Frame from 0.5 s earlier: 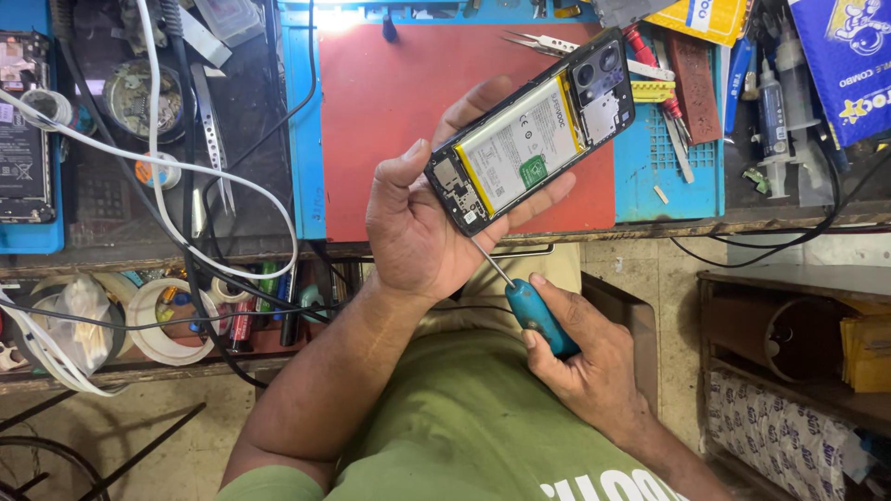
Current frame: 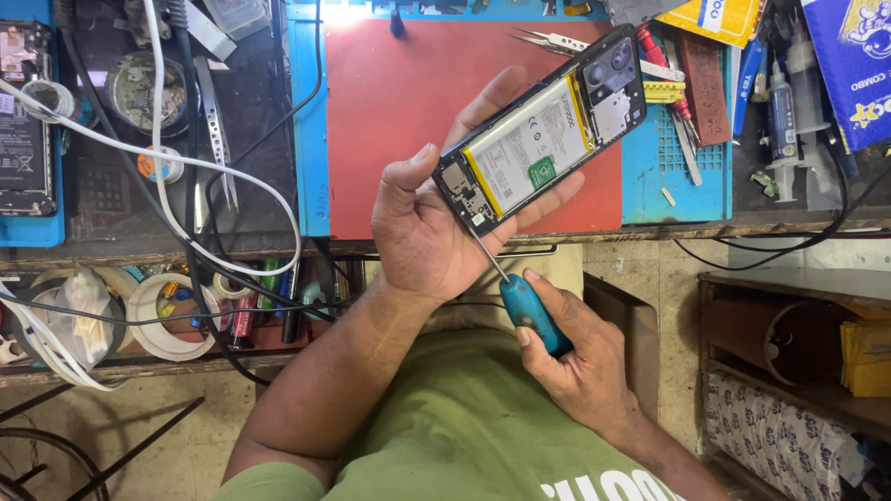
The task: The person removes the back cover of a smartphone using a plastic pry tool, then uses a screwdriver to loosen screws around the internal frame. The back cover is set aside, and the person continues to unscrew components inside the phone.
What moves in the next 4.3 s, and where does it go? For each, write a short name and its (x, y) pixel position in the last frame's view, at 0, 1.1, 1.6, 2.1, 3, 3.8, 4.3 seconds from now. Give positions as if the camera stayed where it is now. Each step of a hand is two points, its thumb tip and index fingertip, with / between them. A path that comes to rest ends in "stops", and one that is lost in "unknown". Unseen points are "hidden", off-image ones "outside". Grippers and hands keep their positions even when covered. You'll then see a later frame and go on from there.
opened smartphone with exposed battery: (539, 132) (539, 139) (543, 145) (545, 150) (547, 151) (454, 118) (430, 127)
teal-handled screwdriver: (528, 303) (517, 285) (517, 284) (520, 282) (522, 283) (533, 320) (521, 336)
left hand: (422, 147)/(514, 80) (427, 136)/(529, 87) (434, 140)/(532, 96) (438, 145)/(533, 107) (442, 142)/(536, 107) (411, 175)/(455, 73) (393, 191)/(444, 80)
right hand: (521, 333)/(530, 274) (513, 317)/(523, 255) (513, 317)/(523, 254) (514, 311)/(529, 249) (515, 310)/(528, 248) (530, 352)/(538, 290) (519, 367)/(523, 302)

